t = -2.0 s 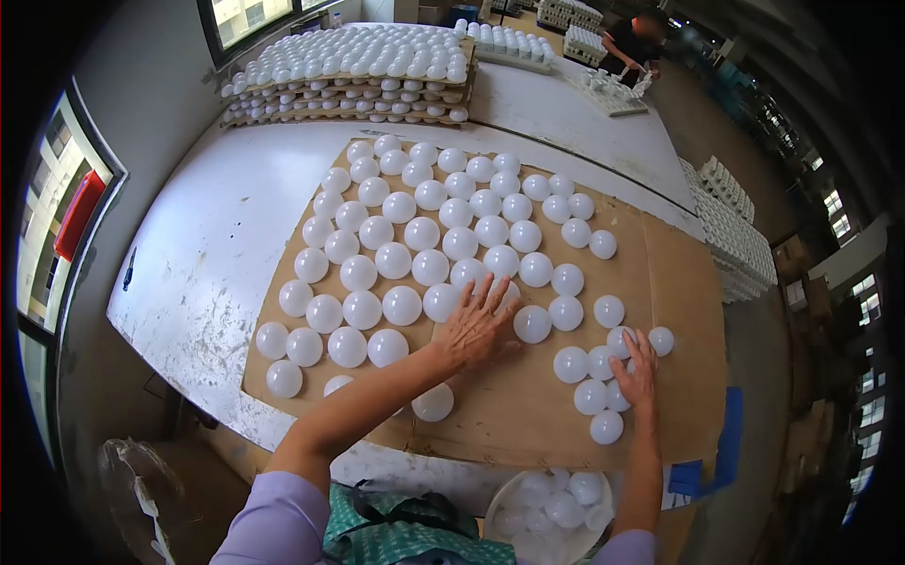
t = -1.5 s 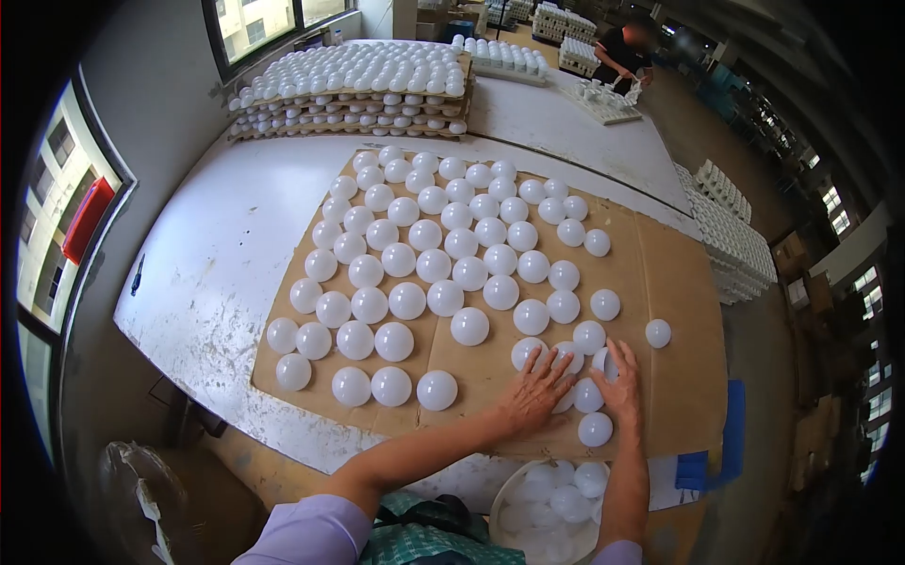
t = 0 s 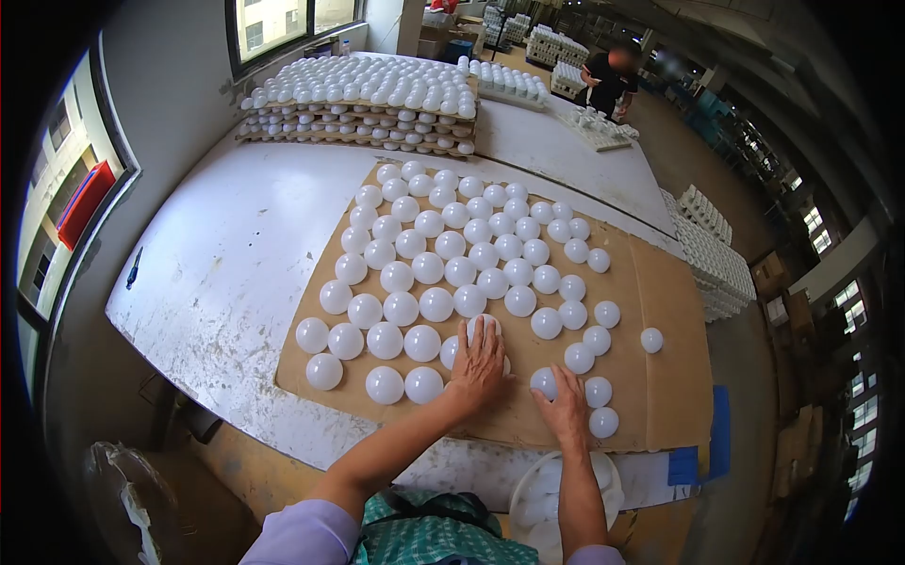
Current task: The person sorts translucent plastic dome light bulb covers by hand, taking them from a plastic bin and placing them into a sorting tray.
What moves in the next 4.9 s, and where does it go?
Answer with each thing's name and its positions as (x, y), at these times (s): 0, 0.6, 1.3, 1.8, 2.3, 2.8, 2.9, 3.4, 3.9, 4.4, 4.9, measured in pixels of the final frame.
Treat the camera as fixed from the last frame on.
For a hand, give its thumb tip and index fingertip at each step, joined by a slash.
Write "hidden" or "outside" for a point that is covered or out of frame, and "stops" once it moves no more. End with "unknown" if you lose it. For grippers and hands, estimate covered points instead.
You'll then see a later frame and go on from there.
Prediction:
white dome bulb cover: (546, 383) (549, 325) hidden hidden hidden hidden hidden hidden hidden hidden hidden
white dome bulb cover: (604, 422) (604, 422) (572, 388) (499, 405) (530, 413) stops
white dome bulb cover: hidden hidden hidden hidden hidden hidden hidden (601, 489) (695, 456) (710, 442) (685, 446)
left hand: (511, 376)/(497, 336) (502, 375)/(508, 354) (534, 485)/(539, 469) (517, 508)/(514, 493) (558, 535)/(564, 520) (579, 536)/(576, 509) (583, 537)/(577, 507) (588, 533)/(579, 512) (585, 528)/(581, 510) (592, 524)/(590, 501) (604, 520)/(596, 506)
right hand: (538, 393)/(556, 367) (532, 362)/(549, 334) (571, 414)/(585, 391) (512, 430)/(512, 408) (622, 444)/(639, 422) (605, 516)/(606, 500) (605, 510)/(599, 500) (612, 507)/(620, 485) (703, 472)/(711, 452) (714, 449)/(725, 435) (689, 453)/(696, 439)

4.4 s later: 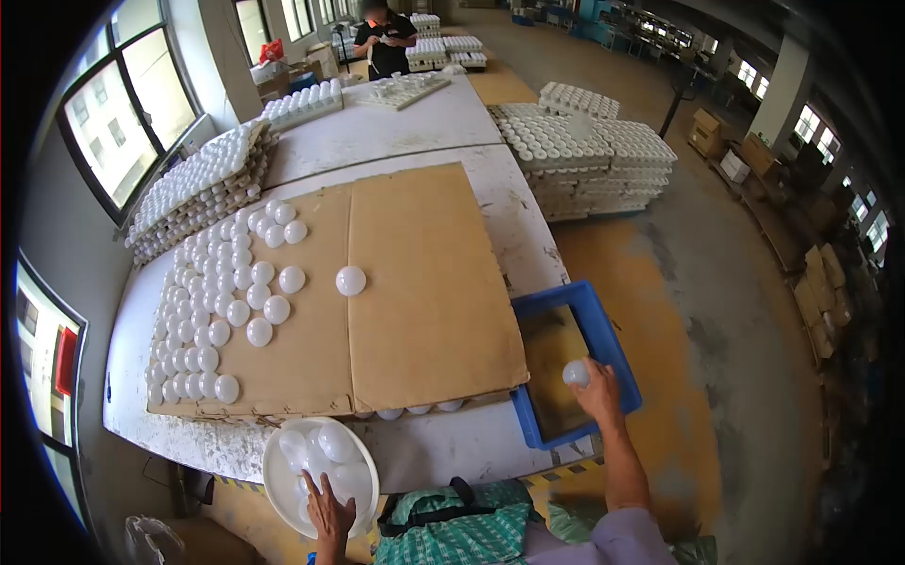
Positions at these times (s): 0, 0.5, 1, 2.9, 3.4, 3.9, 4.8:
white dome bulb cover: (577, 373) (560, 383) (354, 346) (313, 339) stops
white dome bulb cover: hidden hidden hidden hidden hidden (567, 354) (365, 314)
left hand: (351, 505)/(321, 476) (368, 503)/(339, 484) (362, 494)/(335, 479) unknown
right hand: (574, 384)/(586, 358) (556, 395)/(564, 372) (348, 363)/(340, 333) unknown

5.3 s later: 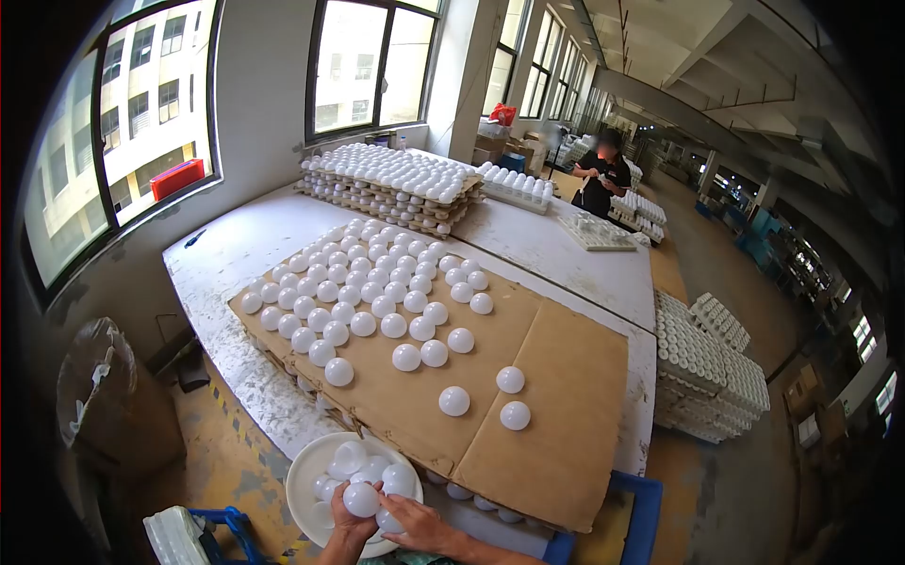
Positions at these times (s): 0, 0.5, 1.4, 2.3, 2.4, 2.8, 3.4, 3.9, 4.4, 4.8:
white dome bulb cover: (392, 518) (459, 489) (556, 430) (542, 408) stops
white dome bulb cover: (361, 499) (373, 504) (396, 513) (456, 521) (461, 525) (600, 520) (621, 483) (531, 434) stops

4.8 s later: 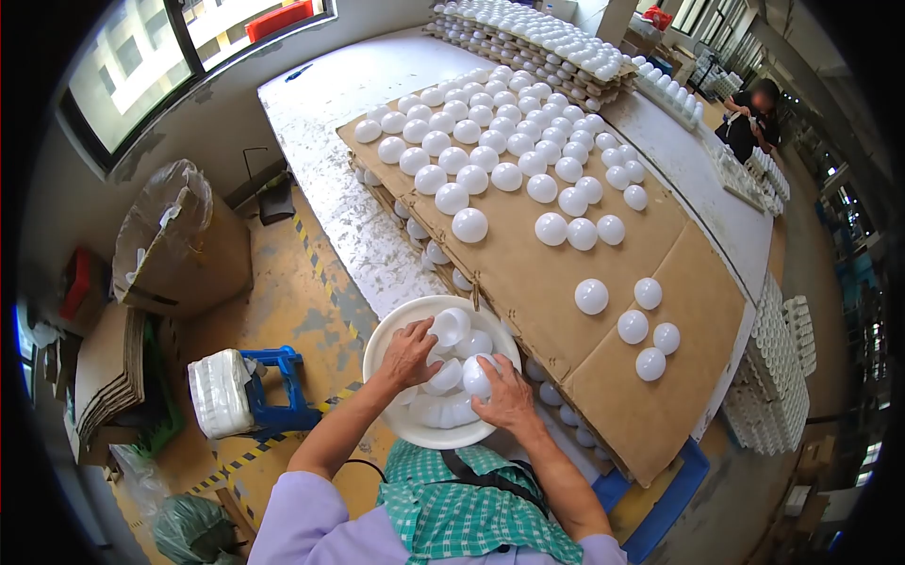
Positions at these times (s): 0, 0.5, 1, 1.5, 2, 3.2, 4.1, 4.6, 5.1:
white dome bulb cover: (479, 374) (491, 378) (486, 393) (484, 398) (487, 401) (695, 399) (716, 385) stops
white dome bulb cover: hidden hidden hidden hidden hidden hidden (521, 450) (598, 472) (626, 495)
left hand: (438, 363)/(433, 337) (438, 362)/(436, 355) (459, 407)/(463, 365) (457, 414)/(458, 367) (465, 420)/(467, 375) (464, 405)/(468, 379) (501, 464)/(508, 448) (501, 452)/(492, 455) (501, 442)/(493, 450)
right hand: (475, 399)/(482, 357) (502, 390)/(493, 358) (478, 388)/(476, 372) (469, 398)/(476, 367) (465, 405)/(480, 373) (654, 395)/(678, 377) (523, 487)/(530, 441) (585, 499)/(615, 457) (622, 490)/(641, 485)

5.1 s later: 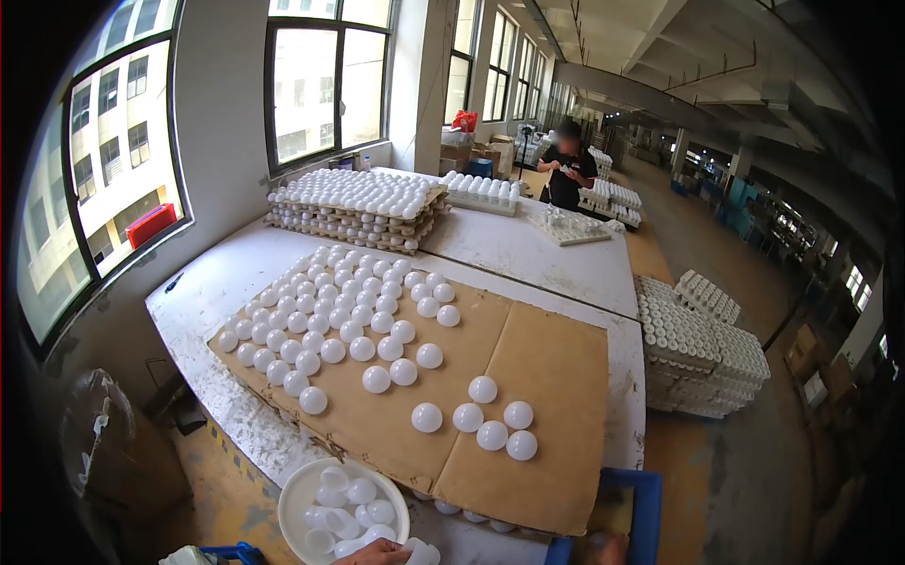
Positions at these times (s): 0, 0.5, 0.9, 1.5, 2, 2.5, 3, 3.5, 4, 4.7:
white dome bulb cover: (600, 544) (537, 454) (513, 405) stops
white dome bulb cover: (421, 554) (416, 538) (449, 528) (611, 526) (571, 481) (502, 423) stops
white dome bulb cover: hidden (384, 537) (403, 519) (429, 534) (414, 528) (443, 527) (605, 534) (554, 466) (537, 417) (537, 417)
white dome bulb cover: hidden (389, 563) (420, 555) outside (419, 558) (435, 559) (437, 563) (427, 548) (426, 545) (591, 527)
left hand: (406, 554)/(407, 563) (389, 539)/(397, 543) (411, 528)/(422, 536) (444, 544)/(458, 549) (420, 533)/(433, 540) (440, 532)/(452, 535) (451, 540)/(459, 553) (415, 515)/(437, 528) (404, 519)/(431, 525) (440, 536)/(456, 529)
right hand: (590, 543)/(607, 529) (532, 467)/(548, 440) (454, 551)/(455, 516) (602, 532)/(623, 518) (566, 490)/(585, 467) (447, 546)/(450, 505) (593, 541)/(612, 523) (552, 477)/(567, 449) (422, 564)/(415, 526) (573, 543)/(600, 520)

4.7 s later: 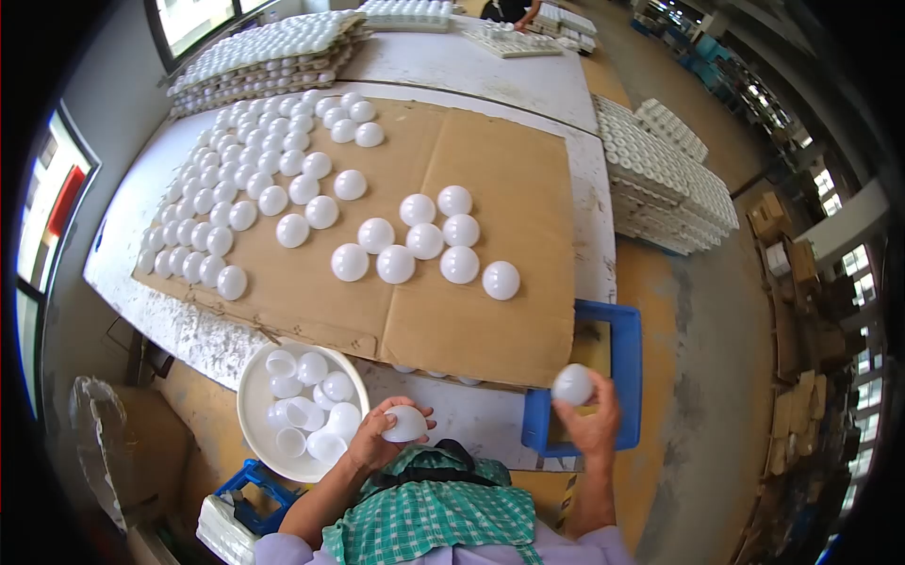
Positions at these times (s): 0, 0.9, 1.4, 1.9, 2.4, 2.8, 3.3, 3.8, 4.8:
white dome bulb cover: (573, 384) (447, 280) stops
white dome bulb cover: (403, 422) (374, 419) (425, 430) (527, 398) (571, 395) (507, 311) (489, 284) stops
white dome bulb cover: hidden hidden hidden hidden hidden hidden (338, 428) (333, 421) (602, 377)
stack of white dome bulb covers: hidden hidden hidden hidden hidden hidden hidden (291, 408) (335, 421)
left hand: (397, 420)/(415, 404) (351, 411)/(369, 402) (399, 408)/(417, 406) (357, 427)/(346, 412) (330, 427)/(330, 414) (337, 433)/(332, 415) (342, 452)/(333, 416) (335, 452)/(328, 410) (324, 436)/(347, 403)
right hand: (555, 407)/(584, 377) (410, 370)/(400, 326) (414, 449)/(409, 414) (511, 418)/(526, 378) (571, 401)/(580, 378) (506, 337)/(519, 303) (352, 432)/(331, 409) (339, 433)/(325, 403) (582, 386)/(610, 369)

